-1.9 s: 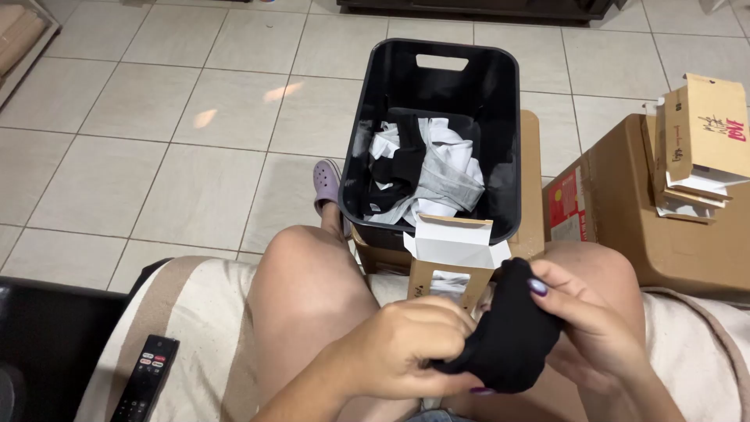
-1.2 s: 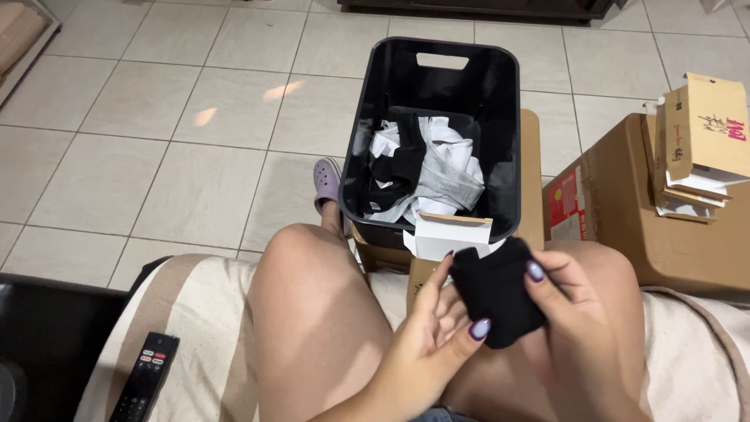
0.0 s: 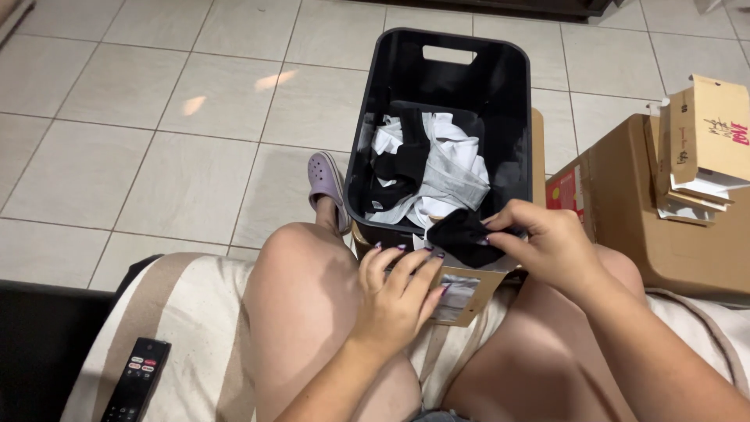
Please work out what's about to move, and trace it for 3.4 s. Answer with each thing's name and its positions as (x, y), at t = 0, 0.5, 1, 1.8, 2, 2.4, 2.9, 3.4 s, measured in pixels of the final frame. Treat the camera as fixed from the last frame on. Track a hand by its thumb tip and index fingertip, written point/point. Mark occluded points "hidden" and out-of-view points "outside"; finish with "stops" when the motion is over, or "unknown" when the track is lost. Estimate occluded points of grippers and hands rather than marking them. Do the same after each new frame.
black underwear: (465, 238) (457, 256) (460, 265) (466, 276) (466, 279) hidden hidden hidden
left hand: (444, 283)/(437, 261) (446, 273)/(455, 261) (429, 286)/(408, 249) (438, 291)/(442, 274) (440, 292)/(438, 276) (437, 295)/(443, 283) (430, 296)/(440, 291) (412, 290)/(417, 278)
right hand: (492, 240)/(493, 230) (469, 264)/(472, 267) (514, 285)/(521, 252) (494, 271)/(512, 232) (503, 271)/(503, 263) (491, 282)/(481, 272) (499, 294)/(480, 283) (530, 312)/(542, 278)

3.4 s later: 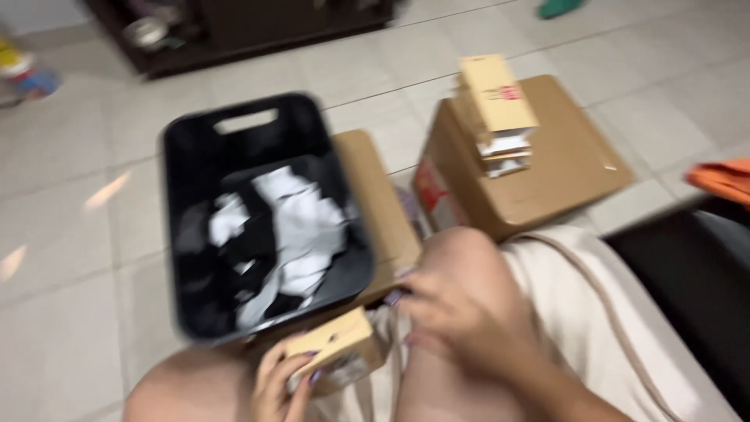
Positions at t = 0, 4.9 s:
tan cardboard box with window: (335, 352) (537, 213)
tan cardboard box with window: (497, 98) (352, 372)
left hand: (309, 372)/(308, 357) (316, 371)/(270, 327)

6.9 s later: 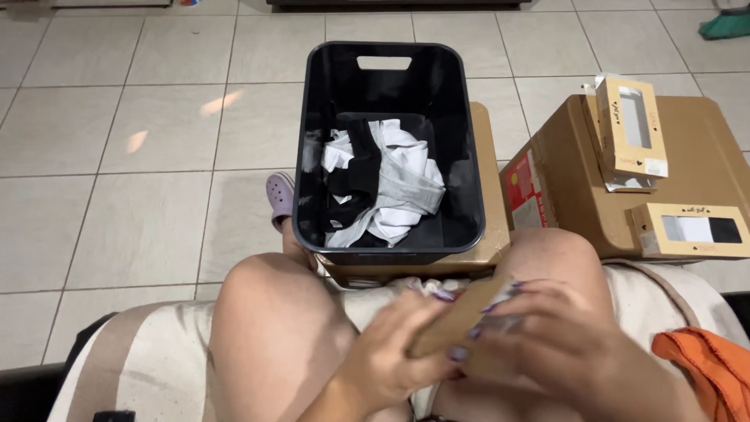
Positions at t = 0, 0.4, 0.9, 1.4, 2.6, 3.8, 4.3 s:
tan cardboard box with window: (463, 322) (464, 320) (446, 327) (446, 321) (429, 304) (461, 316) (455, 310)
left hand: (451, 365)/(450, 343) (435, 349)/(425, 311) (416, 353)/(417, 316) (405, 337)/(406, 323) (361, 325)/(348, 281) (423, 337)/(415, 312) (428, 332)/(417, 303)
right hand: (511, 356)/(489, 337) (478, 376)/(479, 336) (476, 333)/(471, 321) (474, 333)/(475, 300) (482, 344)/(492, 287) (445, 286)/(446, 280) (472, 270)/(458, 266)

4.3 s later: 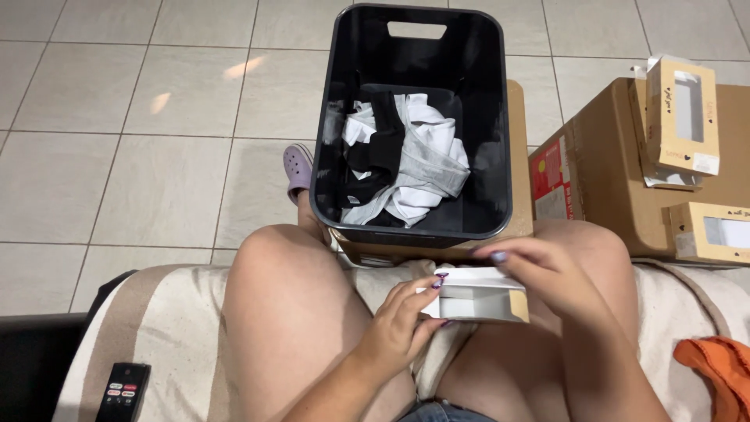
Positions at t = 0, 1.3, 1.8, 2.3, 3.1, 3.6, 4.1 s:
tan cardboard box with window: (475, 302) (459, 292) stops
black underwear: (376, 152) (376, 152) (376, 152) (376, 152) (376, 152) (371, 151) (361, 77)
left hand: (444, 321)/(436, 292) (417, 303)/(416, 262) (410, 301)/(411, 260) (420, 308)/(405, 256) (376, 277)/(384, 259) (384, 271)/(396, 267) (355, 251)/(387, 235)
right hand: (496, 262)/(482, 257) (502, 311)/(508, 277) (494, 309)/(502, 275) (498, 307)/(513, 262) (445, 180)/(435, 167) (394, 162)/(390, 158) (451, 160)/(414, 132)

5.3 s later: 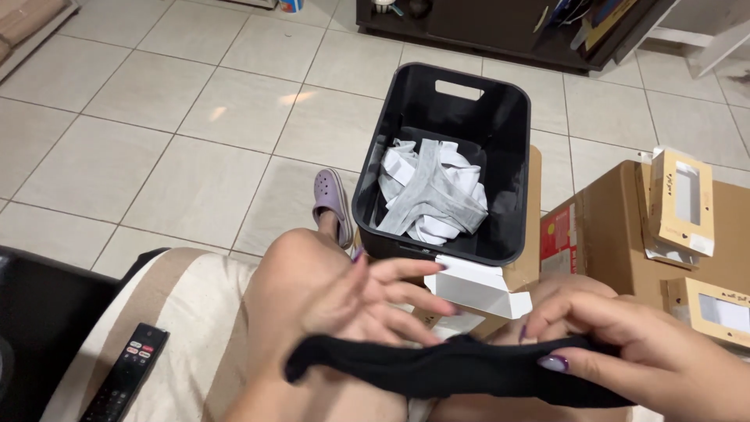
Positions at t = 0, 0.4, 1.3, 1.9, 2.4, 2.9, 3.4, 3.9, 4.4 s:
black underwear: (457, 367) (546, 391) (560, 392) (579, 363) (522, 400) (527, 368) (510, 373) (496, 353) (545, 374)
left hand: (360, 257)/(438, 272) (492, 387)/(520, 351) (450, 409)/outside (490, 418)/(522, 378) (493, 405)/(491, 382) (506, 367)/(483, 352) (497, 377)/(483, 333) (474, 361)/(502, 302) (483, 407)/(494, 368)
right hand: (558, 356)/(529, 343) (555, 356)/(533, 370) outside/(538, 396) (574, 416)/(563, 408) outside/(530, 382) (536, 393)/(529, 354) (524, 391)/(503, 346) outside/(521, 412) (592, 381)/(590, 348)

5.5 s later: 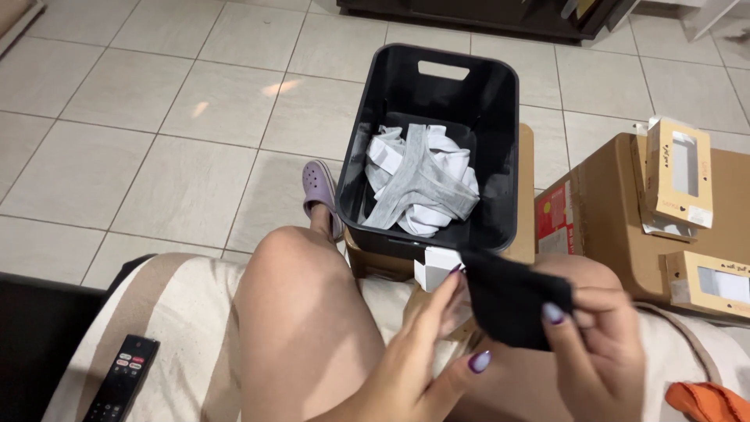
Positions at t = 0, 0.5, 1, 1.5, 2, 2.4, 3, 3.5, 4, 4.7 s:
tan cardboard box with window: (436, 293) (436, 293) (456, 298) (452, 305) (481, 316) (467, 314) (471, 329) (475, 324) (436, 290) (443, 281)
black underwear: (513, 301) (472, 316) (480, 266) (459, 289) (527, 310) (482, 323) (437, 329) (449, 343) (434, 309) (434, 300)
left hand: (471, 353)/(450, 275) (472, 329)/(464, 294) (447, 271)/(436, 235) (444, 310)/(427, 282) (423, 334)/(425, 310) (401, 288)/(404, 264) (410, 299)/(414, 276) (420, 336)/(430, 305) (416, 322)/(409, 291) (324, 277)/(344, 280)
right hand: (556, 318)/(566, 301) (512, 326)/(496, 306) (512, 270)/(516, 263) (485, 291)/(479, 285) (544, 308)/(534, 304) (527, 327)/(511, 321) (575, 316)/(497, 319) (501, 345)/(486, 334) (441, 273)/(442, 261) (386, 229)/(381, 221)

